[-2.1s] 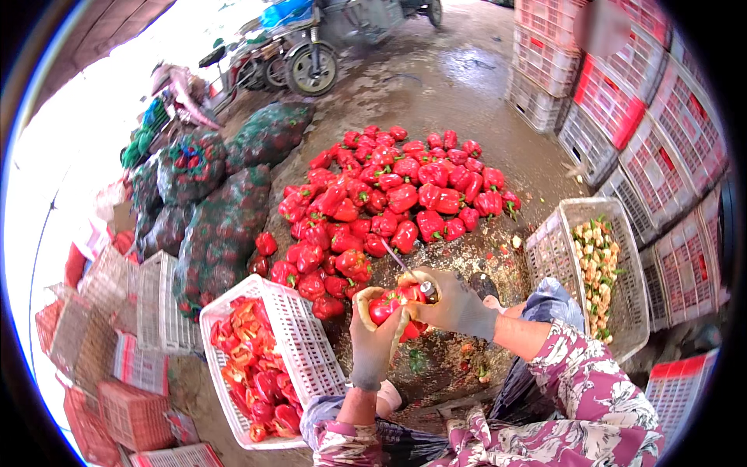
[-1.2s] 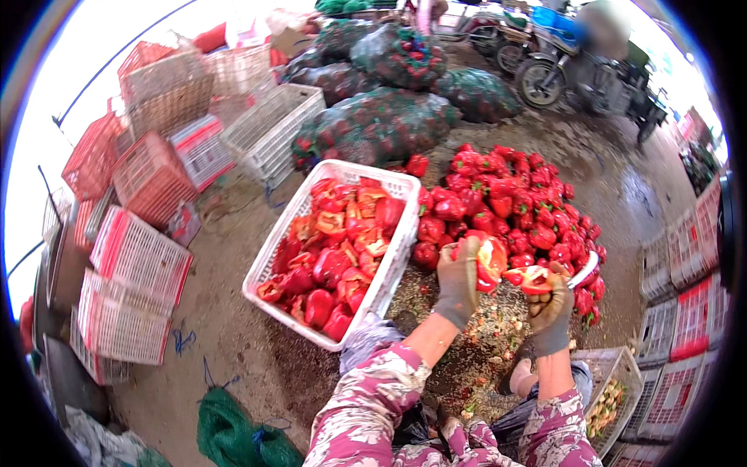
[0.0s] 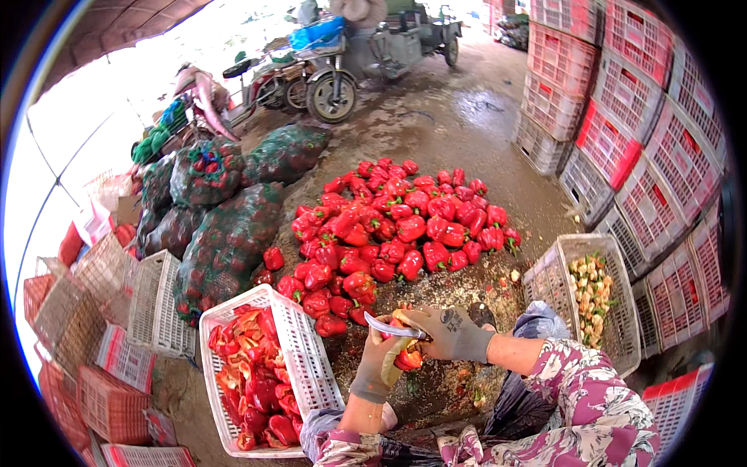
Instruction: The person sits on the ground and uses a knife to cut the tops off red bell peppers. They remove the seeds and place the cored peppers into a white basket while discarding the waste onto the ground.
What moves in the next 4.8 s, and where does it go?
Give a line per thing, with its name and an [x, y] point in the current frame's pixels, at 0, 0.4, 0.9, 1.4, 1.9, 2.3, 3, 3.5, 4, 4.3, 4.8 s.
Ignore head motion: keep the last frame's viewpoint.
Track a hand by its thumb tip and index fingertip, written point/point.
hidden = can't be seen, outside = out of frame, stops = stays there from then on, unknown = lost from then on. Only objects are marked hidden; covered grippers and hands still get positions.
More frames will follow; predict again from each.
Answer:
curved knife: [399, 330] [419, 319] [419, 312] [433, 296] [496, 266] [445, 295] [429, 277] [432, 273] [417, 272] [427, 271] [428, 277]
red bell pepper: [403, 347] [418, 340] [421, 341] [428, 346] [420, 343] [429, 336] [336, 336] [248, 380] [258, 384] [250, 378] hidden
left hand: [407, 332]/[396, 318] [426, 327]/[422, 310] [426, 339]/[425, 324] [430, 342]/[430, 330] [404, 329]/[416, 324] [423, 328]/[428, 316] [339, 327]/[320, 323] [249, 388]/[230, 378] [250, 382]/[241, 375] [251, 376]/[242, 379] [250, 377]/[229, 373]
right hand: [420, 350]/[401, 313] [428, 340]/[423, 312] [426, 338]/[422, 310] [431, 333]/[427, 319] [493, 288]/[500, 264] [458, 316]/[461, 297] [421, 302]/[419, 300] [421, 296]/[418, 292] [407, 294]/[407, 294] [414, 294]/[414, 294] [415, 296]/[414, 295]

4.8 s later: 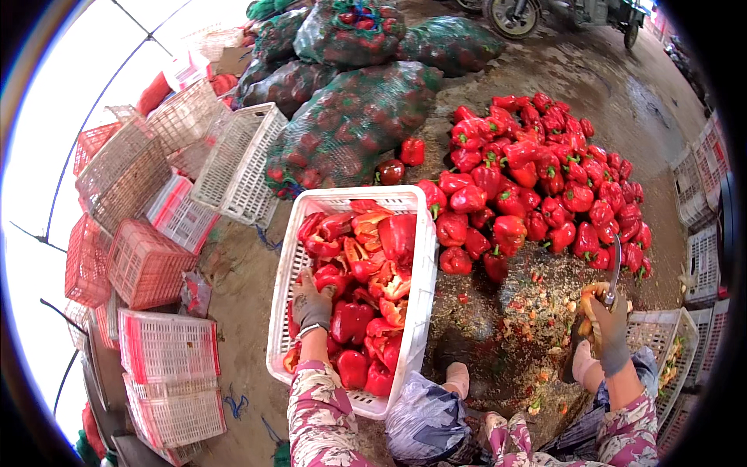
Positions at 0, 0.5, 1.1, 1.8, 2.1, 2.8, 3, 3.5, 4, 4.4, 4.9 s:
curved knife: [613, 285] [611, 286] [700, 332] [655, 316] [630, 321] [617, 324] [612, 324] [589, 338] [626, 316] [653, 314] [644, 332]
red bell pepper: [455, 262] [455, 262] [455, 262] [456, 288] [510, 276] [609, 310] [616, 306] [624, 292] [608, 346] [614, 355] [592, 330]
left hand: [334, 287]/[309, 273] [342, 290]/[329, 271] [444, 248]/[440, 245] [464, 302]/[446, 277] [517, 280]/[504, 261] [597, 324]/[616, 294] [601, 322]/[623, 295] [617, 303]/[598, 262] [606, 354]/[612, 318] [611, 359]/[614, 322] [587, 295]/[573, 282]
right hand: [590, 297]/[587, 294] [588, 298]/[584, 295] [689, 324]/[691, 320] [632, 327]/[634, 319] [622, 324]/[618, 320] [606, 357]/[595, 351] [603, 352]/[597, 343] [584, 358]/[582, 350] [602, 368]/[616, 309] [622, 361]/[623, 328] [610, 362]/[628, 329]

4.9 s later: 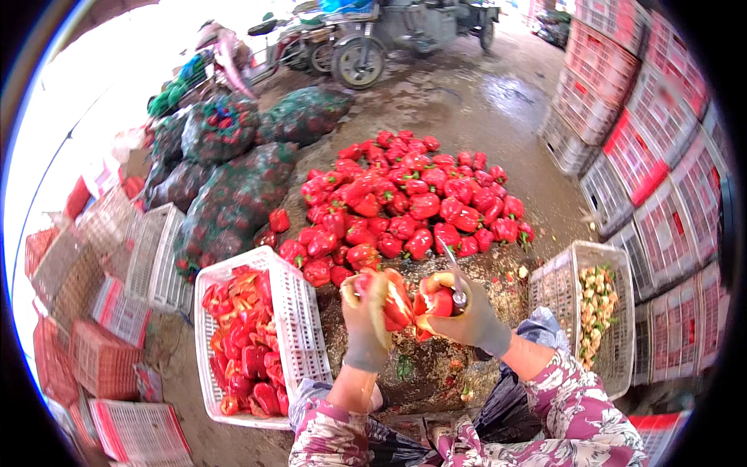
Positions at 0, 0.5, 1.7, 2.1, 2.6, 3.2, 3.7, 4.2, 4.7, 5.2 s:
curved knife: [456, 284] hidden [444, 278] [440, 288] [597, 251] [448, 282] [453, 258] [481, 243] [477, 255] [475, 251]
red bell pepper: [391, 301] [298, 302] [436, 321] [438, 323] [444, 325] [438, 327] [373, 324] [263, 307] hidden hidden
left hand: [379, 277]/[368, 272] [269, 301]/[278, 280] [443, 319]/[436, 291] [444, 310]/[437, 291] [422, 294]/[453, 294] [434, 296]/[439, 297] [372, 296]/[370, 296] [274, 310]/[261, 296] [283, 311]/[277, 303] [259, 331]/[243, 319]
right hand: [428, 320]/[431, 288] [337, 296]/[338, 293] [438, 313]/[442, 295] [436, 308]/[444, 294] [576, 263]/[589, 248] [443, 302]/[444, 291] [445, 273]/[447, 270] [463, 267]/[463, 261] [458, 275]/[458, 270] [452, 270]/[453, 267]

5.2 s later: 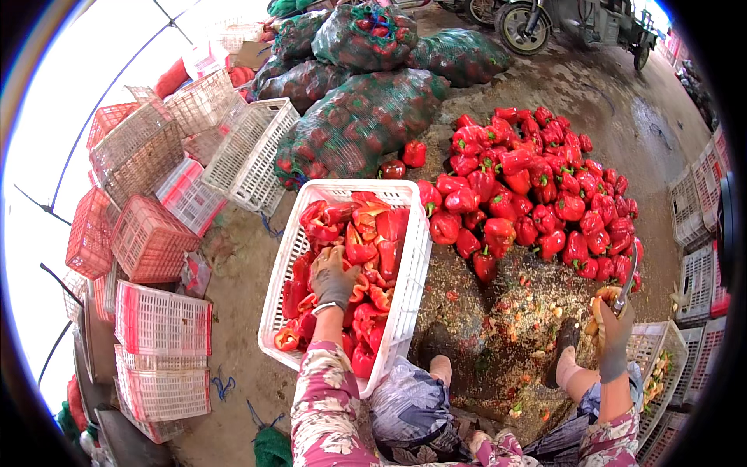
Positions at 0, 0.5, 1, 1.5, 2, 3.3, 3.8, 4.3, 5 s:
curved knife: [624, 292] [624, 293] [617, 292] [645, 296] [658, 305] [597, 326] [586, 322] [591, 316] [588, 310]
red-orange bell pepper with green stem: [445, 228] [445, 228] [445, 228] [445, 228] [443, 223] [574, 308] [553, 266] [566, 322] [563, 328]
left hand: [356, 272]/[342, 253] [331, 276]/[318, 261] [370, 301]/[352, 282] [364, 292]/[349, 275] [466, 235]/[448, 222] [575, 334]/[594, 281] [578, 304]/[548, 246] [579, 333]/[569, 297] [582, 323]/[569, 303]
right hand: [598, 300]/[599, 296] [600, 302]/[601, 297] [592, 304]/[594, 297] [627, 305]/[628, 300] [642, 314]/[640, 314] [583, 363]/[572, 355] [574, 347]/[569, 335] [573, 356]/[587, 299] [579, 356]/[585, 309]

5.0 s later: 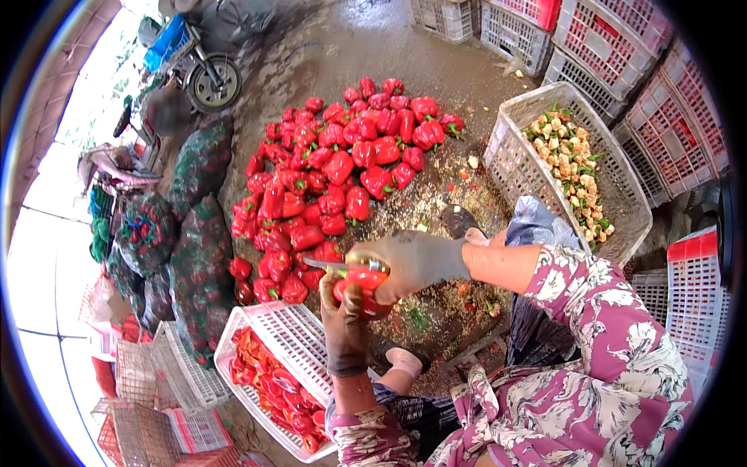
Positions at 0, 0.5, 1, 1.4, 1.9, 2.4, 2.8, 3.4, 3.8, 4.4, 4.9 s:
curved knife: [350, 267] [526, 173] [656, 208] [674, 240] [712, 260] [707, 232] [699, 204] [442, 224] [371, 233] [361, 250] [368, 256]
red-orange bell pepper with green stem: [363, 290] [484, 212] [631, 195] [686, 220] [719, 254] [715, 247] [680, 194] [427, 270] [371, 273] [353, 293] [355, 305]
left hand: [351, 284]/[346, 272] [448, 250]/[462, 186] [640, 200]/[625, 164] [696, 227]/[685, 197] unknown
right hand: [382, 301]/[356, 263] [513, 241]/[496, 171] [654, 234]/[654, 216] [672, 260]/[681, 247] [707, 276]/[713, 268] unknown

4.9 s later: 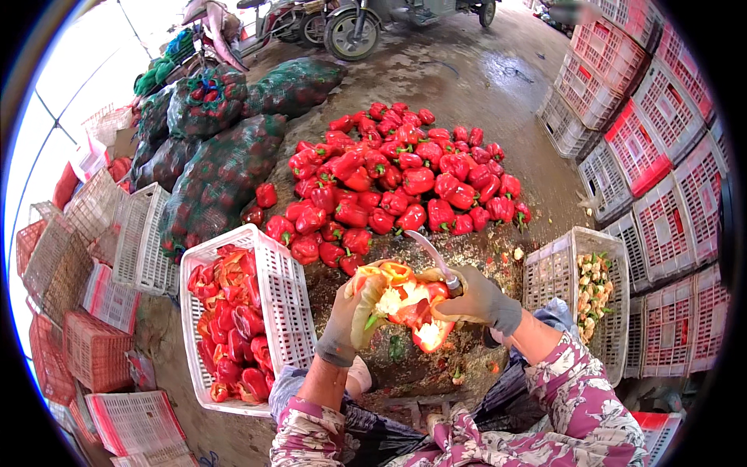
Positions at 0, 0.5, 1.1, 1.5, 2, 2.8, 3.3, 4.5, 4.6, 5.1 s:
curved knife: [442, 267] [454, 233] [365, 280] [401, 281] [416, 290] [421, 276] [419, 296] [461, 240] [480, 233] hidden
red-orange bell pepper with green stem: [403, 300] [316, 282] [359, 279] [401, 280] [415, 284] [402, 284] [410, 286] [410, 286] [400, 285] [193, 370]
left hand: [391, 288]/[389, 265] [290, 269]/[305, 266] [333, 272]/[369, 261] [388, 272]/[398, 254] [411, 268]/[419, 262] [406, 275]/[407, 262] [401, 263]/[411, 260] [393, 260]/[409, 255] [367, 262]/[397, 254] [198, 364]/[178, 354]
right hand: [434, 310]/[418, 282] [410, 255]/[409, 226] [375, 309]/[370, 268] [403, 314]/[400, 274] [418, 320]/[420, 289] [411, 320]/[409, 288] [414, 326]/[416, 296] [436, 255]/[431, 261] [462, 239]/[450, 244] [630, 259]/[632, 253]

